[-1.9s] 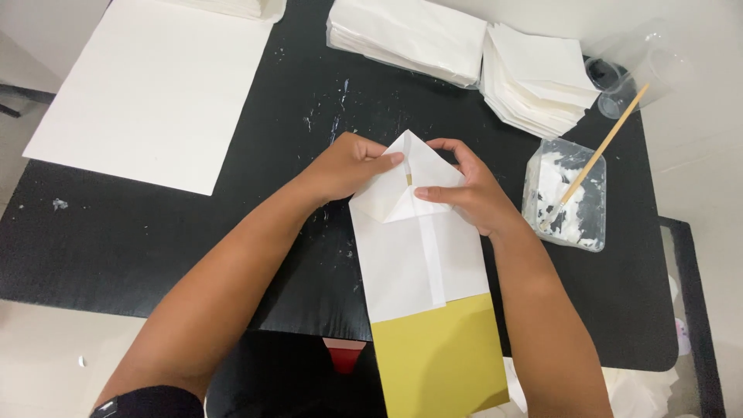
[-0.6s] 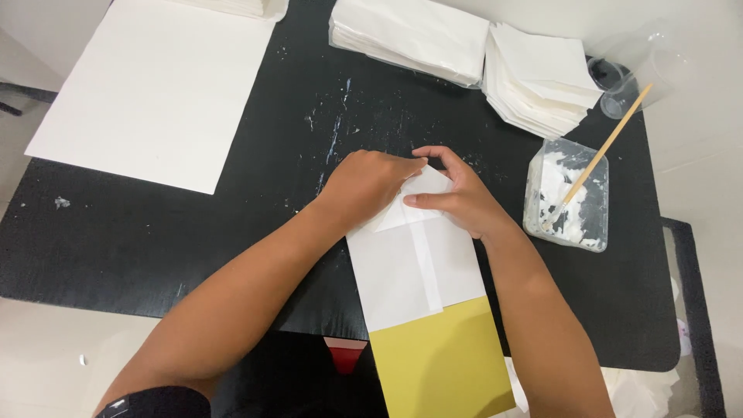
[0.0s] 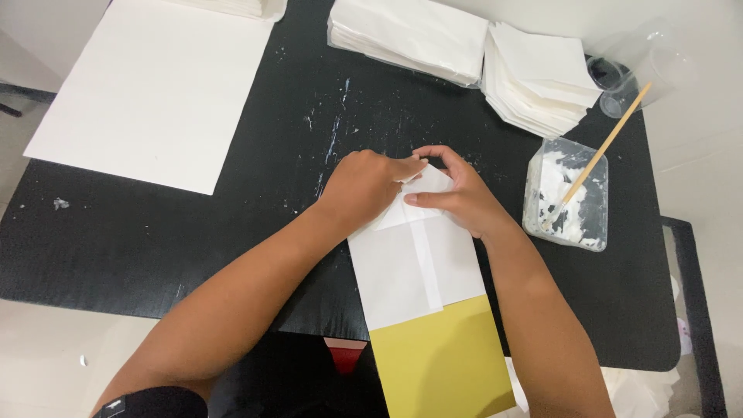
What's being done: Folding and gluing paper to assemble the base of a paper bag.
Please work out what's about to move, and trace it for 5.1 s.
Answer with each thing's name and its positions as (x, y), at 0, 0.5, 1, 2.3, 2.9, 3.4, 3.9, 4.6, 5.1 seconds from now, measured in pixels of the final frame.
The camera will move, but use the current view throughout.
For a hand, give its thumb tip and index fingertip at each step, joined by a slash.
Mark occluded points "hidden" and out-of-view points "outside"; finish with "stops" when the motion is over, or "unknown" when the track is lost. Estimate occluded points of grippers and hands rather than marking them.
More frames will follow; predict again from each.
white paper bag with yellow card insert: (426, 296) (423, 294) (422, 290) (413, 280) (412, 280) (411, 281) (411, 277) (414, 253) (414, 251)
left hand: (398, 183)/(417, 165) (411, 180)/(425, 167) (413, 173)/(420, 149) (391, 131)/(409, 158) (414, 176)/(405, 164) (394, 148)/(402, 161) (410, 157)/(409, 143) (394, 190)/(391, 160) (395, 184)/(394, 159)
right hand: (412, 194)/(419, 151) (415, 194)/(423, 149) (421, 191)/(429, 146) (425, 172)/(447, 133) (432, 162)/(441, 137) (422, 167)/(441, 134) (447, 149)/(448, 140) (610, 113)/(619, 110) (601, 152)/(609, 150)

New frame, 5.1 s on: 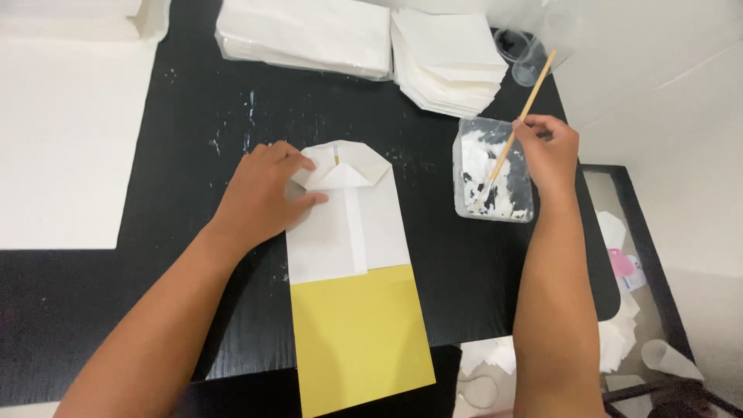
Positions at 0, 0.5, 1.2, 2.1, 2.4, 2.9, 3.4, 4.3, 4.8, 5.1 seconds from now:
long wooden glue brush: (518, 125) (573, 101) (593, 103) (606, 112) (608, 116) (602, 118) (536, 115) (440, 143) (433, 145) (445, 144)
left hand: (317, 198)/(311, 172) (321, 202)/(312, 169) (321, 200)/(312, 170) (318, 201)/(311, 172) (318, 201)/(310, 172) (322, 198)/(315, 155) (348, 210)/(359, 184) (372, 256)/(371, 215) stops
right hand: (516, 125)/(524, 122) (554, 112)/(562, 102) (554, 114)/(570, 109) (584, 118)/(596, 110) (593, 119)/(603, 114) (587, 117)/(597, 113) (535, 107)/(543, 99) (385, 157)/(405, 143) (380, 160)/(398, 145) (390, 161)/(409, 145)

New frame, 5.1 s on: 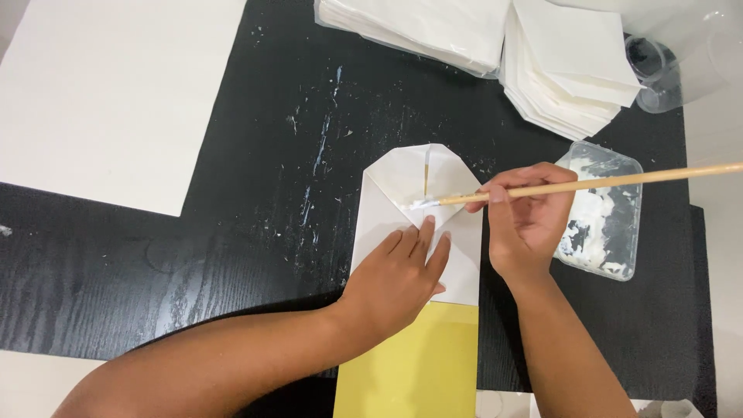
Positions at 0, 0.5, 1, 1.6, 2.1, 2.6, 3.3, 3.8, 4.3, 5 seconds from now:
long wooden glue brush: (574, 186) (560, 187) (574, 193) (580, 193) (580, 196) (590, 196) (604, 185) (597, 170) (573, 171) (603, 169)
left hand: (440, 285)/(446, 239) (441, 286)/(444, 243) (441, 284)/(441, 244) (440, 289)/(444, 249) (441, 292)/(445, 246) (436, 287)/(420, 296) (380, 200)/(406, 213) stops
right hand: (495, 188)/(526, 176) (485, 189)/(514, 175) (487, 197)/(515, 180) (496, 198)/(523, 177) (502, 204)/(523, 187) (515, 203)/(538, 188) (540, 192)/(572, 170) (523, 185)/(550, 164) (505, 192)/(524, 171) (530, 185)/(556, 161)

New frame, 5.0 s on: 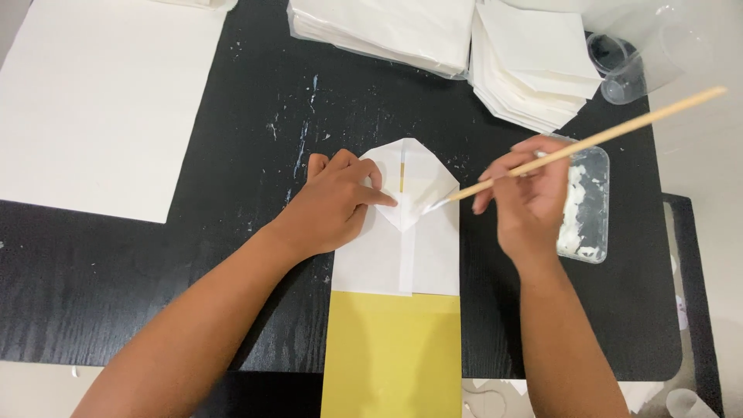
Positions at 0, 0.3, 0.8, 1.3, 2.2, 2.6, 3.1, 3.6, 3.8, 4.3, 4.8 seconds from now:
long wooden glue brush: (562, 153) (563, 152) (569, 153) (521, 177) (568, 159) (602, 154) (663, 157) (603, 157) stops
left hand: (358, 201)/(386, 208) (360, 202)/(385, 208) (359, 202)/(386, 208) (348, 184)/(386, 163) (348, 189)/(386, 178) (353, 196)/(388, 194) (367, 217)/(391, 186) (370, 219)/(392, 185) (372, 217)/(392, 183) (380, 217)/(393, 196) (383, 200)/(388, 183)
right hand: (498, 174)/(519, 149) (502, 174)/(519, 148) (505, 171)/(525, 149) (453, 188)/(472, 170) (510, 174)/(534, 149) (535, 165)/(565, 140) (640, 156)/(696, 142) (584, 164)/(624, 139) (581, 161)/(615, 137) (465, 202)/(452, 188) (418, 209)/(415, 192)

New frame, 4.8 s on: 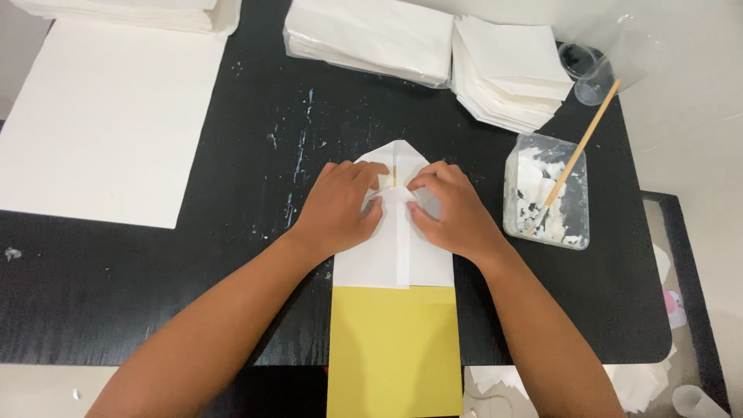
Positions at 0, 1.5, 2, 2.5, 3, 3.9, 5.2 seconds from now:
left hand: (378, 201)/(382, 185) (363, 200)/(357, 202) (366, 205)/(355, 199) (367, 209)/(356, 200) (384, 216)/(371, 191) (389, 219)/(383, 195) (387, 222)/(393, 180)

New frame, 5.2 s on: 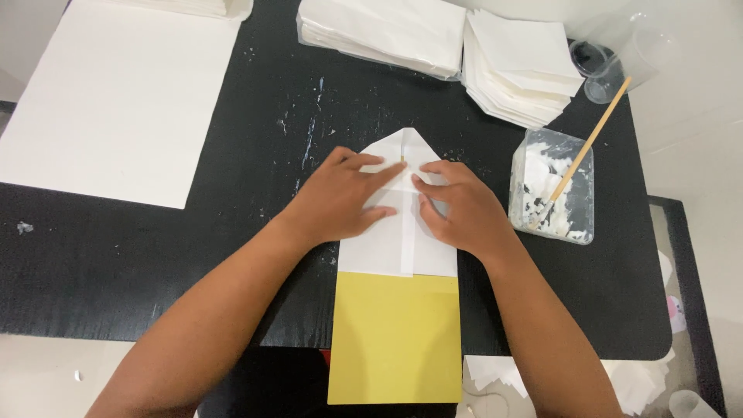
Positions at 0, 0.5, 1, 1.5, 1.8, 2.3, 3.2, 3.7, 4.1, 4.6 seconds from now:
long wooden glue brush: (583, 152) (583, 152) (583, 152) (583, 152) (583, 152) (581, 155) (700, 146) (678, 148) (725, 176) (706, 160)
left hand: (396, 210)/(403, 168) (388, 202)/(380, 183) (386, 198)/(378, 187) (392, 202)/(389, 176) (385, 190)/(360, 197) (384, 191)/(379, 178) (382, 195)/(377, 176) (385, 194)/(379, 178) stops
right hand: (422, 197)/(414, 187) (419, 197)/(416, 191) (421, 200)/(416, 191) (421, 196)/(417, 191) (609, 144)/(593, 140) (579, 152)/(589, 148) (677, 153)/(669, 144) (662, 157)/(659, 147) (718, 175)/(735, 160) (670, 163)/(690, 146)

